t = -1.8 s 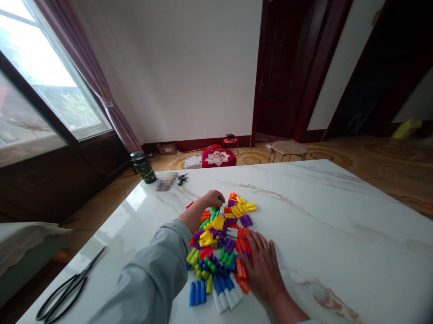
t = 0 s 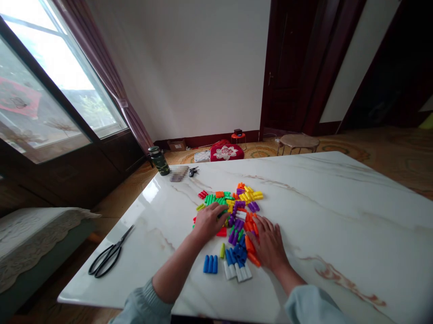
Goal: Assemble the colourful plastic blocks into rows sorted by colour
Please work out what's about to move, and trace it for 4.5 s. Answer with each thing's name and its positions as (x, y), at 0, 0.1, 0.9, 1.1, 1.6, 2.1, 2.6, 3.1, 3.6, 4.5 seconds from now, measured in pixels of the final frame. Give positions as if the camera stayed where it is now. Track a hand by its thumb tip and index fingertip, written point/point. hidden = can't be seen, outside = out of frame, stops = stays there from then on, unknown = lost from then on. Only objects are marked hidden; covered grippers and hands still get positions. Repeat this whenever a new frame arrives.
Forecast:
red two-tube block: (221, 232) (221, 232) (221, 232) (219, 248) (222, 250) (222, 250) (222, 250) (222, 250) (222, 250) hidden
white tube block: (244, 272) (244, 272) (244, 272) (244, 272) (244, 272) (244, 272) (244, 272) (244, 272) (244, 272) (240, 263)
left hand: (228, 214)/(229, 210) (227, 202)/(228, 196) (230, 277)/(222, 242) (225, 249)/(230, 232) (219, 230)/(224, 223) (238, 208)/(244, 196) (236, 206)/(242, 202) (225, 234)/(239, 220) (229, 216)/(237, 208) (247, 273)/(244, 240)

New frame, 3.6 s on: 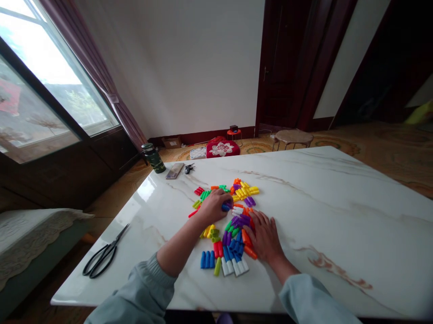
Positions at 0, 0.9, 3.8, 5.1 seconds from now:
white tube block: (241, 266) (237, 257) hidden hidden
left hand: (225, 211)/(234, 203) (243, 266)/(241, 235) (231, 245)/(237, 226) (230, 245)/(234, 228)

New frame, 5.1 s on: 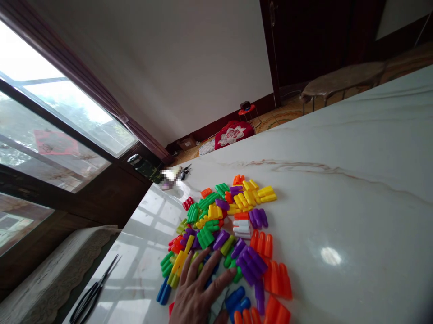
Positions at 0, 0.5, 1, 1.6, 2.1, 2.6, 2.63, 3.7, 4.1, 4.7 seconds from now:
blue three-tube block: hidden outside outside outside (185, 311) hidden hidden hidden hidden hidden
red two-tube block: hidden (173, 309) (173, 309) (173, 309) outside hidden hidden outside stops
white tube block: hidden hidden hidden outside outside outside outside outside outside (201, 303)
left hand: (225, 306)/(232, 271) (224, 307)/(234, 271) (218, 309)/(225, 281) outside/(163, 323) outside/(196, 303) outside/(190, 306) outside/(189, 305) (167, 278)/(181, 269) (167, 279)/(177, 262) (189, 285)/(182, 257)

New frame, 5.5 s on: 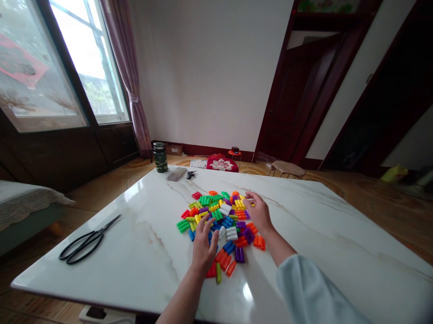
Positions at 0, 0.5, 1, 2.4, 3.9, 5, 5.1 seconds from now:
left hand: (217, 231)/(216, 220) (218, 232)/(218, 221) (217, 232)/(218, 221) (207, 203)/(203, 196) (218, 197)/(220, 188) (223, 198)/(222, 196) (219, 199)/(221, 195)
right hand: (246, 199)/(246, 194) (244, 228)/(247, 221) (241, 197)/(242, 200) (250, 250)/(251, 232) (249, 203)/(247, 200) (261, 245)/(259, 232) (261, 244)/(259, 232)

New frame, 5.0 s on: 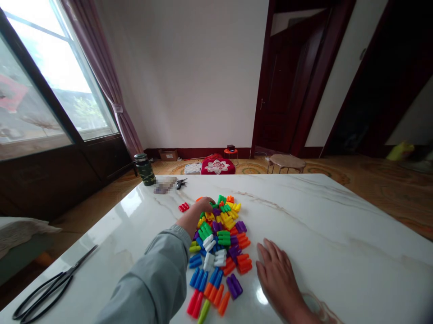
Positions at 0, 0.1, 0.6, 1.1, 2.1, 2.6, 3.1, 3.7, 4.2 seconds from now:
green three-tube block: hidden (211, 206) (226, 264) (236, 252) (226, 237) (226, 237) (226, 237) (248, 246) hidden
lime tube block: hidden hidden (179, 226) (179, 226) (190, 206) (194, 198) (211, 256) (223, 277) (261, 272)
left hand: (216, 208)/(214, 204) (211, 210)/(213, 205) (213, 260)/(219, 260) (210, 262)/(211, 265) (196, 225)/(202, 206) (199, 204)/(199, 197) (218, 258)/(215, 262) (228, 299)/(221, 297) (205, 281)/(207, 283)
right hand: (261, 261)/(257, 245) (261, 261)/(257, 245) (250, 272)/(245, 254) (232, 264)/(234, 263) (257, 259)/(255, 245) (256, 258)/(255, 245) (248, 258)/(246, 246) (238, 286)/(242, 274) (254, 292)/(261, 280)

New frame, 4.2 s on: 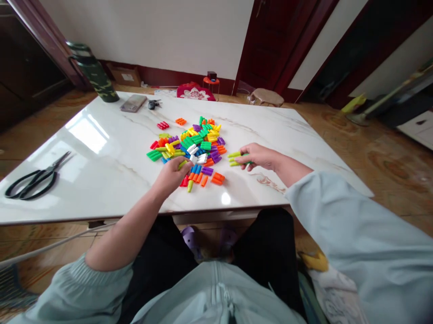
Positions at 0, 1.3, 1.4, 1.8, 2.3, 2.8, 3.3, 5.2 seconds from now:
green tube block: (202, 121) (202, 121) (202, 121) (202, 121) (202, 121) (205, 124) (192, 113) (198, 114)
lime tube block: (235, 159) (199, 153) stops
red three-tube block: (163, 125) (163, 125) (163, 125) (164, 125) (171, 126) (177, 127) stops
left hand: (193, 165)/(194, 169) (157, 148)/(159, 139) (154, 139)/(153, 133) (159, 121)/(161, 124) (183, 120)/(182, 121) (206, 125)/(208, 120) (194, 114)/(192, 111) (177, 156)/(171, 148)
right hand: (229, 166)/(234, 163) (225, 169)/(228, 156) (224, 170)/(227, 157) (223, 172)/(226, 158) (223, 172)/(226, 158) (222, 173)/(226, 158) (223, 170)/(225, 158) (224, 153)/(238, 141)

